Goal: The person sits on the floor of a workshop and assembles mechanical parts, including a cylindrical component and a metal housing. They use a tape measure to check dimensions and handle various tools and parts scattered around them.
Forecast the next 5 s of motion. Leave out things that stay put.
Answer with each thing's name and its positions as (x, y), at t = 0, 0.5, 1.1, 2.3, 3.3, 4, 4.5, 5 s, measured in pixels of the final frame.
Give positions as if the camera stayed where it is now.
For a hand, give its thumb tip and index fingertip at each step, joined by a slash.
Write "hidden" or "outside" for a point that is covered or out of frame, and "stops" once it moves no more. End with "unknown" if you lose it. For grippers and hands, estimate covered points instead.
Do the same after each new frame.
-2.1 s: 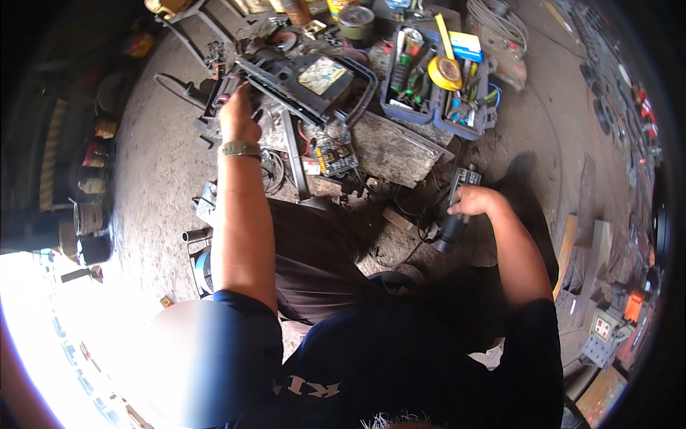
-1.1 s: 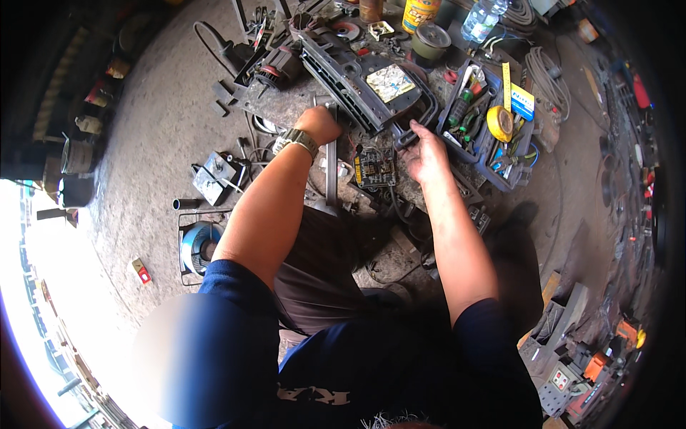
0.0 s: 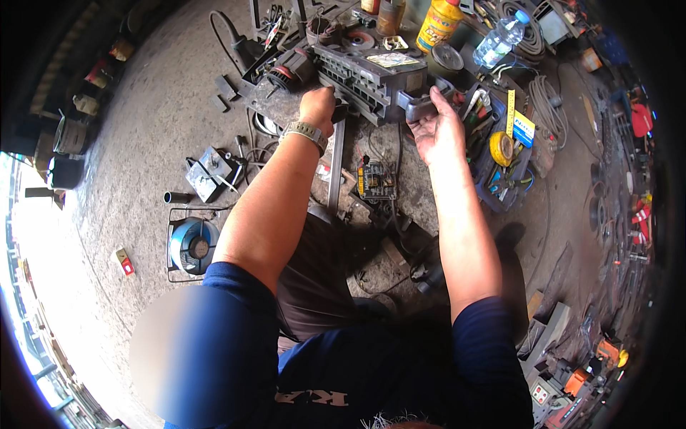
dark grey machine housing with carry handle: (373, 79) (379, 82) (404, 79) (505, 196) (411, 131) (408, 146) stops
long metal rail: (345, 108) (355, 107) (343, 102) (344, 88) (331, 87) (332, 90) (321, 87) (299, 71)
long metal rail: hidden hidden hidden (353, 279) (353, 279) (353, 279) (368, 238) (372, 280)
circuit board with yellow parts and wires: (376, 180) (376, 180) (376, 180) (444, 246) (406, 227) stops
left hand: (332, 88)/(337, 92) (344, 89)/(350, 90) (333, 88)/(338, 87) (342, 76)/(343, 80) (319, 62)/(321, 66) (317, 60)/(317, 68) (308, 61)/(311, 63) (295, 57)/(288, 70)
right hand: (434, 89)/(431, 90) (441, 84)/(440, 84) (458, 52)/(452, 46) (615, 193)/(596, 161) (442, 60)/(432, 57) (399, 246)/(403, 240) (357, 243)/(358, 234) (377, 263)/(366, 254)

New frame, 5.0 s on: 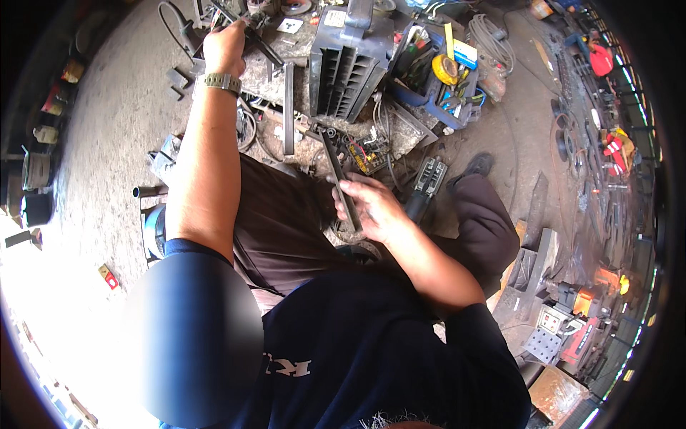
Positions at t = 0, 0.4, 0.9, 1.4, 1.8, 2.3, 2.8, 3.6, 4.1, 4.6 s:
long metal rail: (247, 32) (251, 18) (249, 13) (218, 30) (207, 43) (212, 41) (212, 40) (216, 34) stops
long metal rail: (340, 182) (409, 211) (462, 154) (424, 151) (402, 140) (399, 138) (406, 134) stops
left hand: (242, 20)/(237, 34) (239, 13)/(241, 17) (237, 7)/(236, 6) (205, 30)/(208, 29) (193, 38)/(199, 34) (201, 37)/(201, 35) (206, 39)/(208, 34) (202, 32)/(207, 32) (202, 22)/(209, 22) (202, 24)/(207, 23)
right hand: (345, 183)/(333, 180) (402, 214)/(394, 187) (428, 168)/(432, 145) (415, 172)/(415, 156) (403, 157)/(403, 141) (399, 148)/(400, 134) (392, 145)/(394, 133) (431, 142)/(436, 133) (456, 163)/(458, 159) (377, 226)/(371, 209)

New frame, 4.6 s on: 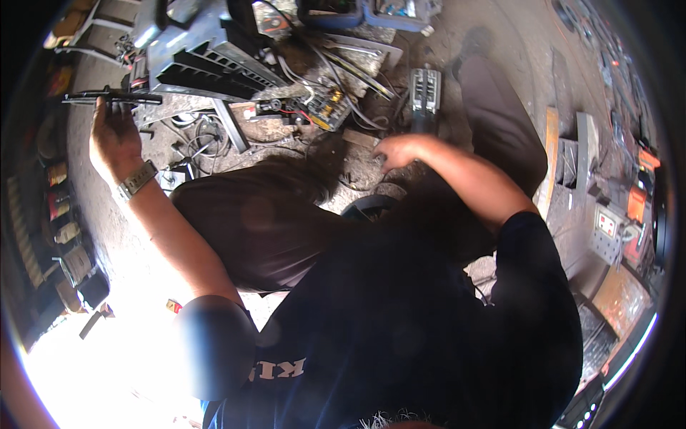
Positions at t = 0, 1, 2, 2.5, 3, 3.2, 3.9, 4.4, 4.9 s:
long metal rail: (113, 99) (111, 122) (386, 44) (414, 62) (421, 70) (422, 70) (414, 68) (431, 76) (426, 96)
dark grey rag: hidden hidden (412, 137) (439, 88) (439, 85) (441, 85) (416, 116) (431, 123) (435, 128)
left hand: (98, 106)/(102, 100) (96, 133)/(100, 117) (388, 59)/(383, 36) (405, 100)/(403, 83) (404, 110)/(403, 92) (403, 106)/(401, 87) (403, 104)/(400, 82) (418, 113)/(418, 90) (429, 76)/(415, 56)
right hand: (384, 169)/(372, 152) (329, 123)/(327, 112) (416, 123)/(418, 112) (446, 71)/(447, 64) (448, 48)/(450, 41) (451, 51)/(448, 41) (417, 82)/(411, 75) (433, 88)/(430, 85) (427, 92)/(428, 89)

